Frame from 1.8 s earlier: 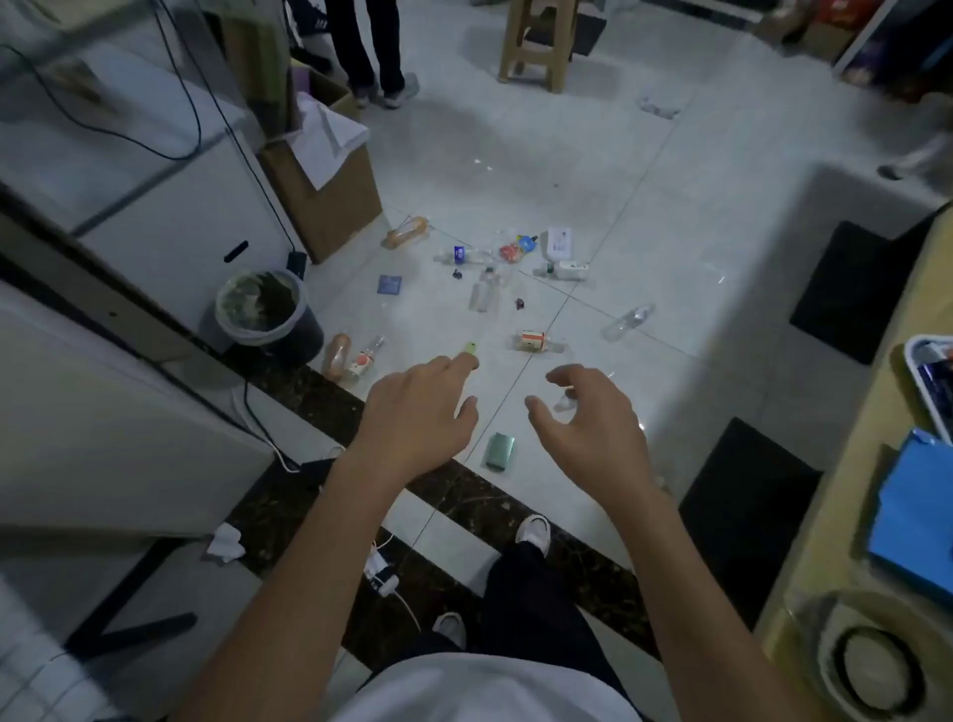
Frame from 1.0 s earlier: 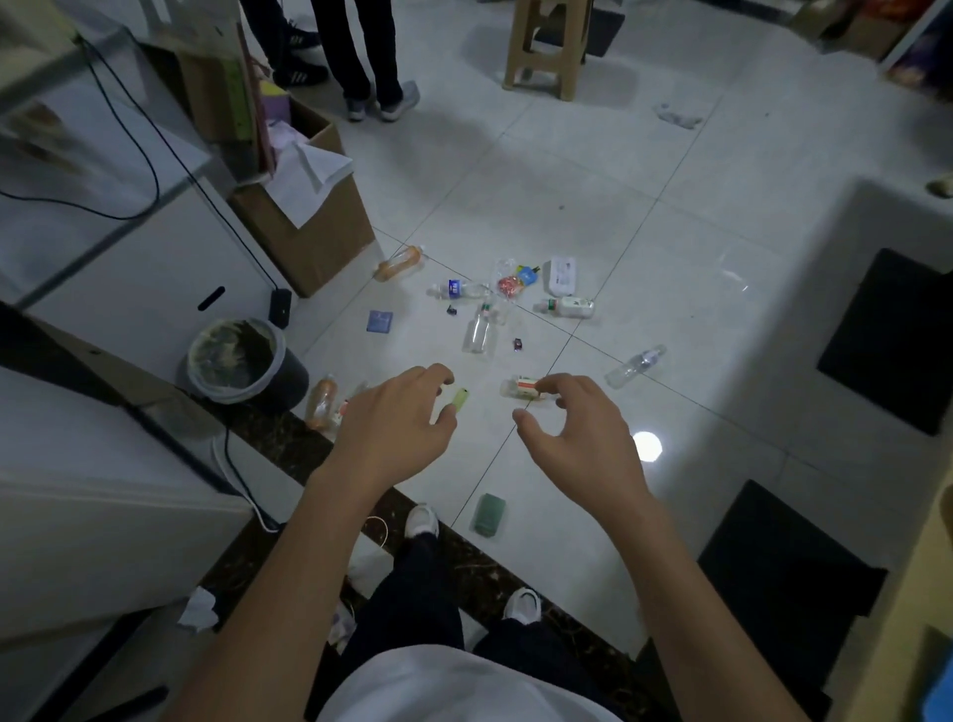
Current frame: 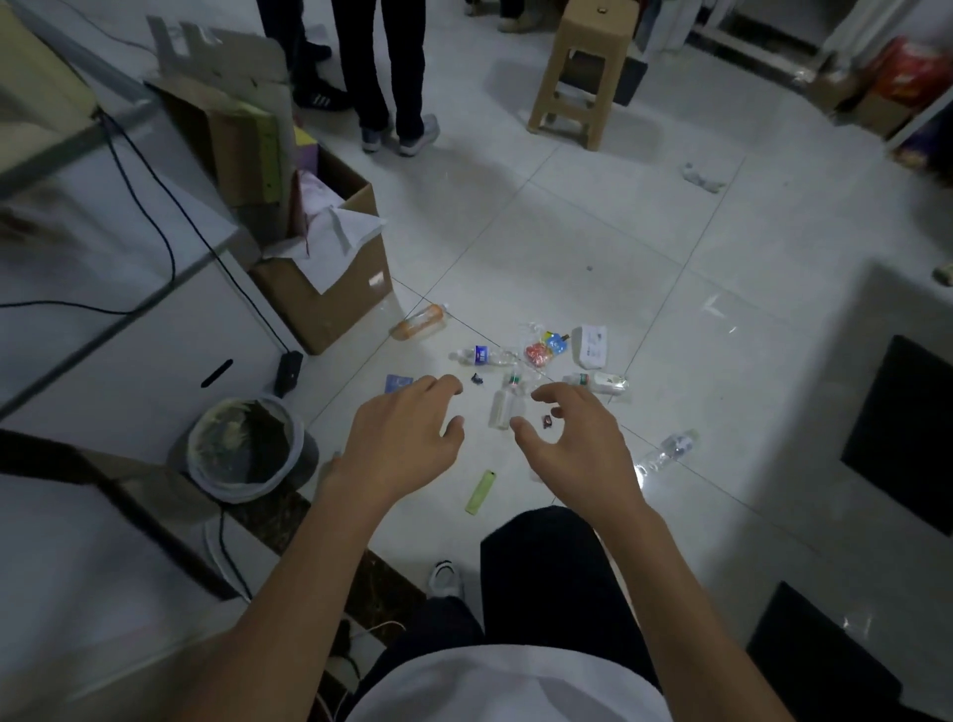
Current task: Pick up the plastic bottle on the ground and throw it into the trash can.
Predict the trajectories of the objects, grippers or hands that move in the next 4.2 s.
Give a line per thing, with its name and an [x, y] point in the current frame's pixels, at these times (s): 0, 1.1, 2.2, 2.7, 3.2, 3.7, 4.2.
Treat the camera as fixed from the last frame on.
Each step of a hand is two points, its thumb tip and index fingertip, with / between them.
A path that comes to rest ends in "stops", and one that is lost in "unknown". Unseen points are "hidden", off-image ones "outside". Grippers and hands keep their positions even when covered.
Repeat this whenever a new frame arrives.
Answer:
left hand: [461, 408]/[461, 377] [464, 223]/[454, 184] [416, 272]/[407, 253] [418, 311]/[408, 297] [416, 328]/[410, 308] [414, 335]/[414, 317] [415, 317]/[414, 303]
right hand: [516, 414]/[531, 389] [486, 228]/[491, 208] [437, 266]/[440, 249] [438, 303]/[437, 289] [440, 308]/[436, 293] [439, 325]/[431, 311] [441, 313]/[433, 300]

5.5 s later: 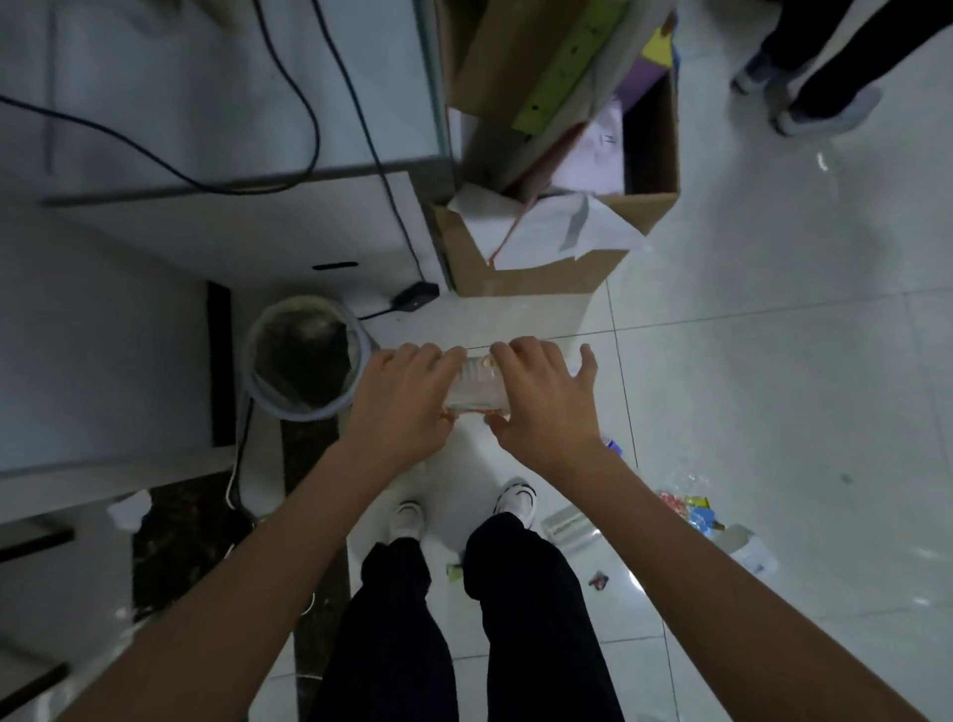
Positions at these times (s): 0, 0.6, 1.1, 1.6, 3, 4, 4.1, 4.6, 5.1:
clear plastic bottle with orange label: [476, 386] [301, 419] [251, 383] [210, 364] hidden hidden hidden hidden hidden
left hand: [448, 412]/[454, 354] [290, 459]/[286, 404] [242, 412]/[230, 354] [217, 416]/[198, 359] outside outside outside outside unknown
right hand: [493, 418]/[500, 363] [326, 450]/[325, 394] [279, 404]/[292, 366] [263, 400]/[265, 365] outside outside outside unknown

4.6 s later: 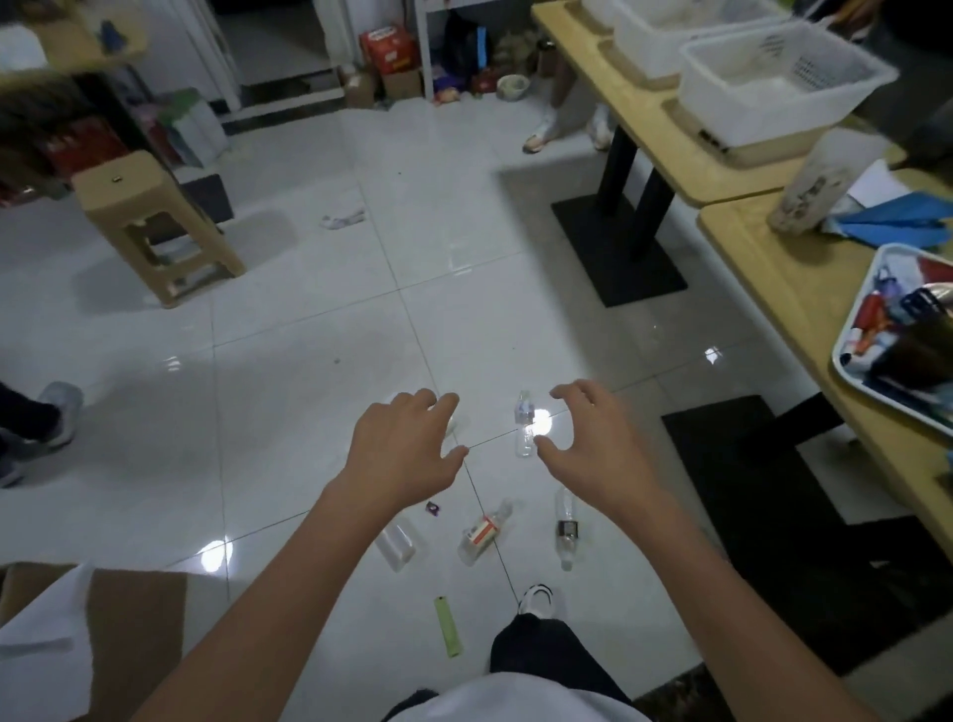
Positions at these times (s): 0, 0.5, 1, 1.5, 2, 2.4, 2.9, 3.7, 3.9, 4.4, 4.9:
clear plastic bottle with white-blue label and green cap: [524, 423] [524, 423] [524, 423] [524, 423] [524, 423] [524, 423] [524, 423] [527, 420] [525, 416] [526, 358] [526, 228]
left hand: [469, 437]/[456, 392] [548, 377]/[535, 333] [558, 313]/[553, 278] [532, 253]/[536, 234] [534, 280]/[538, 266] [530, 338]/[539, 320] [519, 387]/[528, 373] [519, 410]/[528, 409] [512, 406]/[523, 404] [503, 354]/[521, 345] [504, 227]/[524, 212]
right hand: [540, 434]/[553, 392] [618, 381]/[626, 344] [612, 323]/[628, 298] [561, 259]/[576, 246] [555, 288]/[569, 277] [549, 344]/[561, 334] [531, 389]/[548, 380] [516, 419]/[536, 418] [522, 421]/[536, 415] [531, 360]/[536, 352] [531, 232]/[540, 217]

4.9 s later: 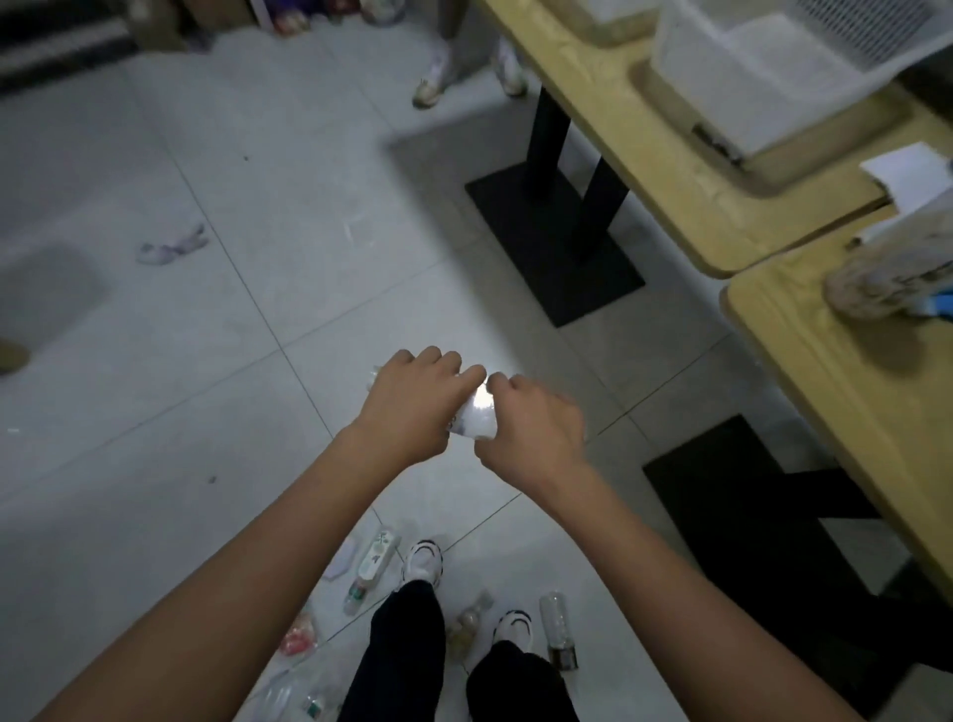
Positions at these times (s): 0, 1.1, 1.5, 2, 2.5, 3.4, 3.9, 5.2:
clear plastic bottle with white-blue label and green cap: [472, 412] [285, 633] outside hidden hidden hidden outside outside
left hand: [429, 417]/[463, 381] [203, 662]/[232, 538] outside unknown
right hand: [485, 431]/[494, 392] [338, 634]/[327, 535] outside unknown

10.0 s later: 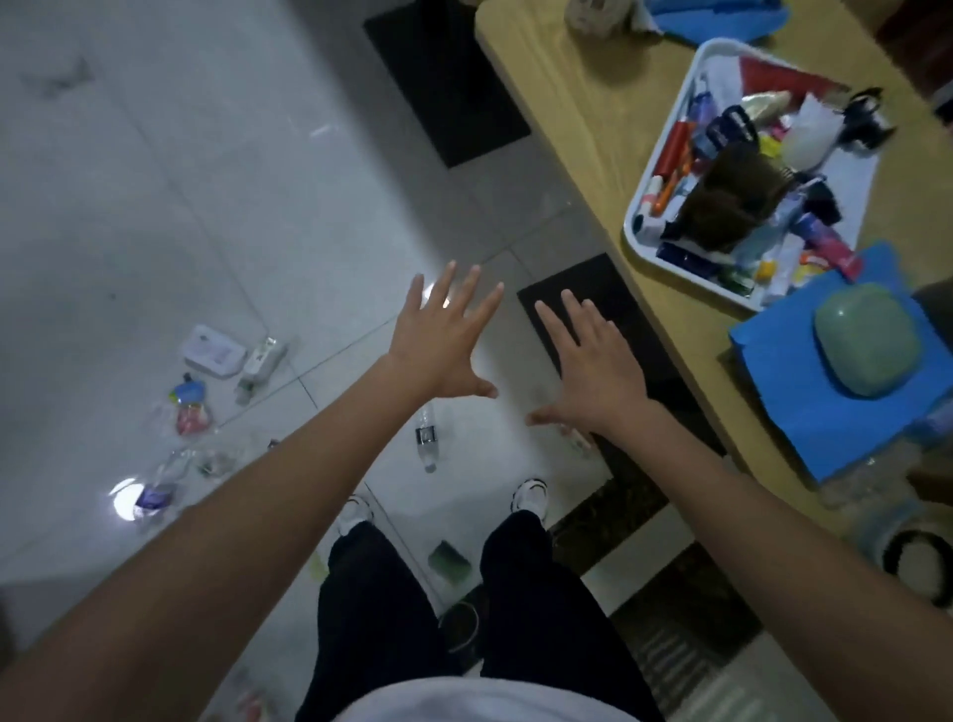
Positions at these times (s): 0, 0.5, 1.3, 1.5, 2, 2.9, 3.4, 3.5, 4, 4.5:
clear plastic bottle with red label: [578, 438] [578, 438] [578, 438] [578, 438] [565, 428] [460, 365] [281, 387] [213, 416] outside outside
left hand: [501, 389]/[497, 276] [492, 404]/[482, 343] [520, 429]/[517, 385] [531, 423]/[538, 383] [551, 410]/[559, 401] [402, 382]/[405, 369] [197, 463]/[183, 452] [118, 507]/[96, 491] outside outside
right hand: [527, 415]/[548, 295] [516, 412]/[532, 350] [536, 431]/[554, 396] [540, 428]/[560, 395] [549, 429]/[559, 415] [435, 391]/[424, 362] [272, 429]/[208, 391] [205, 464]/[131, 427] outside outside

